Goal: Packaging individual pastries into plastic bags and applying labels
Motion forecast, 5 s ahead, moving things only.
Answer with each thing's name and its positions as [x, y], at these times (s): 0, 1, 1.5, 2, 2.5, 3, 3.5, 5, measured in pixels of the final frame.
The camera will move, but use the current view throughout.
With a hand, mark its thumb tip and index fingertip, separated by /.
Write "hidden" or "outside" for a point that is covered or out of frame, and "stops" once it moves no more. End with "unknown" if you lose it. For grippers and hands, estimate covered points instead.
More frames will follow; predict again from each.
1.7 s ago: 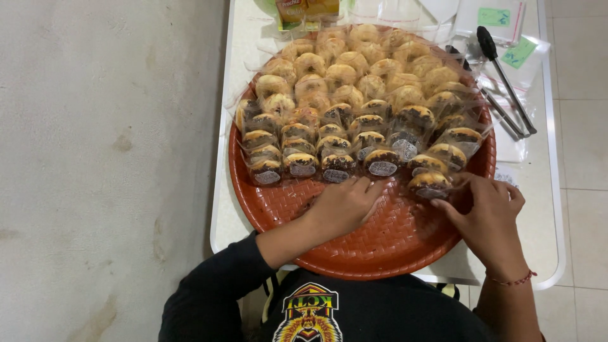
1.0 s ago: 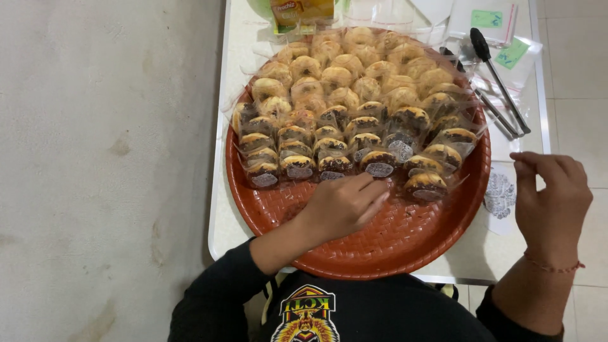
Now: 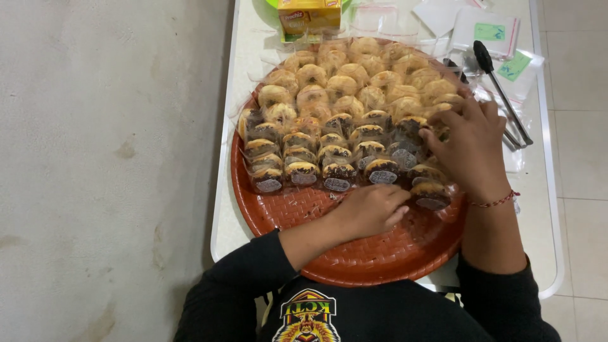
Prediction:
bagged chocolate-topped donut: [410, 130] [410, 130] [414, 127] [440, 116] [373, 187] [340, 185] [341, 189] [354, 132]
round printed label sticker: hidden hidden hidden hidden hidden hidden [501, 191] [421, 127]
left hand: [407, 210]/[410, 197] [403, 206]/[402, 198] [403, 205]/[403, 197] [405, 206]/[406, 198] [382, 208]/[379, 154] [348, 199]/[340, 165] [349, 206]/[342, 175] [365, 150]/[352, 122]
right hand: [423, 133]/[434, 124] [439, 140]/[433, 132] [438, 111]/[434, 116] [483, 109]/[486, 106] [400, 188]/[397, 174] [529, 173]/[530, 163] [495, 196]/[495, 179] [438, 115]/[441, 113]

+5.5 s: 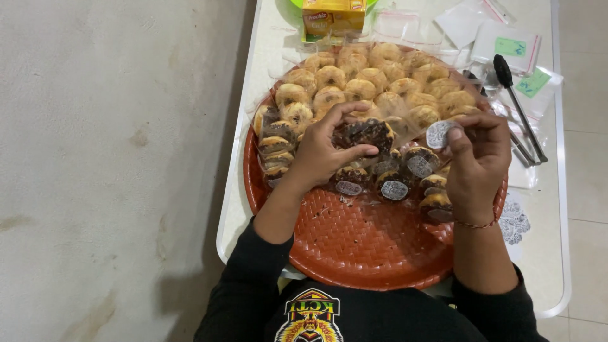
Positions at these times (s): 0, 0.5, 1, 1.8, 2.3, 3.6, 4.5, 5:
round printed label sticker: [440, 135] [446, 134] [427, 134] [400, 145] [392, 144] [381, 149] stops
left hand: [376, 152]/[366, 109] [378, 162]/[377, 125] [378, 160]/[379, 125] [379, 157]/[379, 122] stops
right hand: [454, 129]/[465, 124] [457, 128]/[455, 127] [436, 134]/[431, 130] [411, 147]/[417, 135] [441, 139]/[409, 141] [429, 147]/[402, 146] [422, 155]/[398, 148] [412, 155]/[404, 145]

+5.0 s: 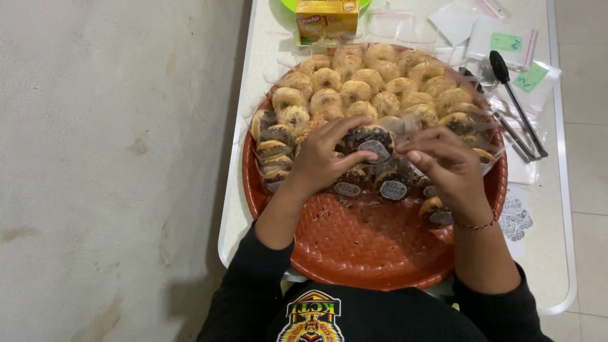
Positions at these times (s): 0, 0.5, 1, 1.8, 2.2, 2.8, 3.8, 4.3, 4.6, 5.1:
bagged chocolate-topped donut: [368, 142] [363, 132] [402, 124] [442, 127] [437, 136] [439, 139] [425, 136] stops
round printed label sticker: [373, 152] [364, 141] hidden hidden hidden hidden hidden hidden hidden hidden
labeled bagged chocolate-topped donut: [436, 211] [436, 211] [436, 211] [436, 211] [436, 211] [436, 211] [436, 211] [428, 197] [453, 206] [470, 194]
left hand: [374, 156]/[372, 120] [366, 146]/[357, 115] [391, 138]/[392, 114] [419, 124]/[431, 120] [426, 131]/[440, 121] [423, 119]/[442, 119] [399, 237]/[408, 223] [398, 219]/[406, 203] [399, 222]/[405, 206] [419, 242]/[429, 222]
right hand: [408, 155]/[399, 144] [468, 131]/[469, 128] [448, 136]/[462, 140] [439, 179]/[444, 172] [442, 170]/[447, 166] [444, 168]/[448, 163] [448, 225]/[470, 224] [427, 211]/[446, 197] [457, 220]/[474, 212] [484, 204]/[490, 192]

